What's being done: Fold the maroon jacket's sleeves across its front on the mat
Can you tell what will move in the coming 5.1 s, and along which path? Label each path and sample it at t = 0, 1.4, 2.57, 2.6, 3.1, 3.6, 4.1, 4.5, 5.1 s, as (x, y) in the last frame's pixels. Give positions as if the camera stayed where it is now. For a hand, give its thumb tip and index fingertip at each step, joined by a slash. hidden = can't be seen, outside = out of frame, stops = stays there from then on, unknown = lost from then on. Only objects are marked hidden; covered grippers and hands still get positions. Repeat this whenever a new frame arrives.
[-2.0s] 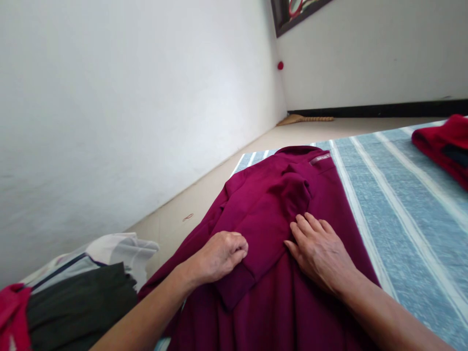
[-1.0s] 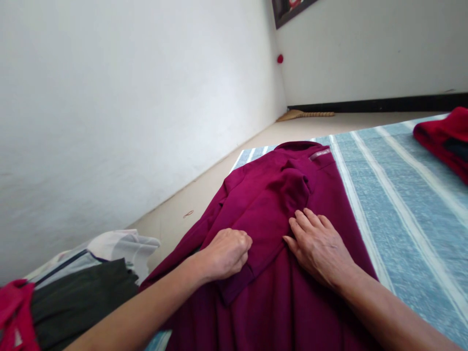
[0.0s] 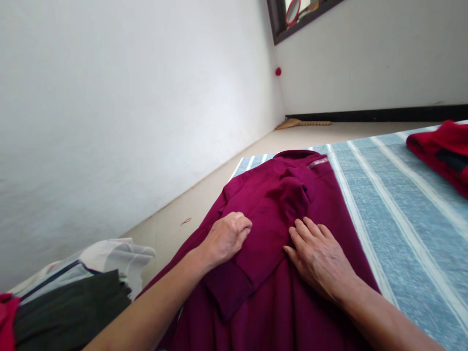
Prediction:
left hand: (246, 227)/(249, 233) (253, 213)/(253, 216) (274, 221)/(273, 228) (274, 221)/(273, 228) (277, 224)/(278, 224) (192, 215)/(191, 221) (193, 241)/(198, 242) (222, 245)/(221, 256) (219, 246)/(219, 251)

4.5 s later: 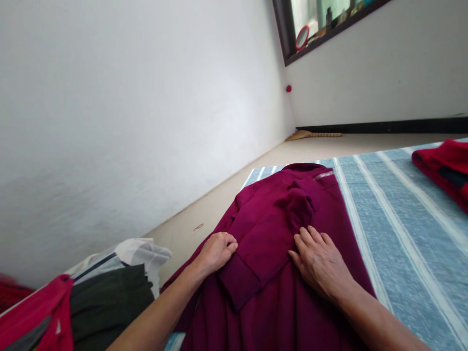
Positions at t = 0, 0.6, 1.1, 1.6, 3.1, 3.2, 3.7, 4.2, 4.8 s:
maroon jacket: (273, 257) (273, 257) (273, 257) (273, 257) hidden hidden (270, 238) stops
left hand: (235, 245)/(234, 255) (232, 246)/(232, 250) (206, 233)/(206, 239) (216, 240)/(220, 235) unknown
right hand: (292, 249)/(294, 239) (292, 249)/(294, 238) (293, 249)/(294, 237) (293, 248)/(294, 237) (290, 243)/(291, 221) (290, 244)/(291, 223) (291, 245)/(291, 227) (291, 244)/(292, 232) (290, 244)/(292, 231)

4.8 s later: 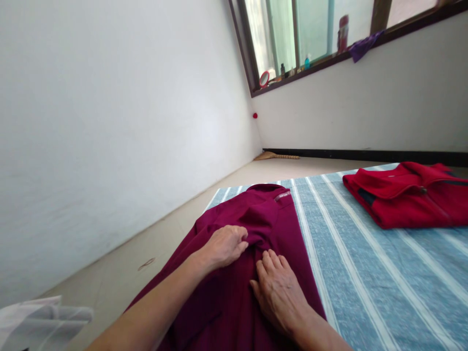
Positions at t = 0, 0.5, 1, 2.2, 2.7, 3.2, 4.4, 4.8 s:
maroon jacket: (236, 273) (238, 269) (236, 273) (231, 278) (221, 276) (228, 271) (227, 264) (227, 263)
left hand: (246, 244)/(244, 247) (274, 220)/(274, 220) (230, 247)/(230, 232) unknown
right hand: (254, 280)/(256, 263) (254, 278)/(255, 261) (255, 279)/(256, 264) (267, 217)/(260, 216) (257, 222)/(261, 220) (258, 218)/(262, 219) (258, 214)/(261, 221) (259, 213)/(261, 221)

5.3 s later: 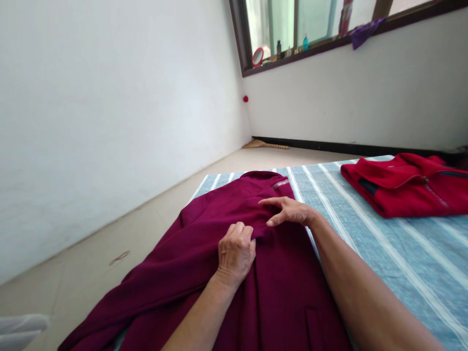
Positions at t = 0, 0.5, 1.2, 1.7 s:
left hand: (248, 238)/(252, 237) (249, 241)/(256, 238) (255, 244)/(260, 242) (261, 248)/(262, 249)
right hand: (267, 225)/(258, 203) (264, 241)/(253, 211) (263, 243)/(252, 212) (259, 233)/(254, 209)

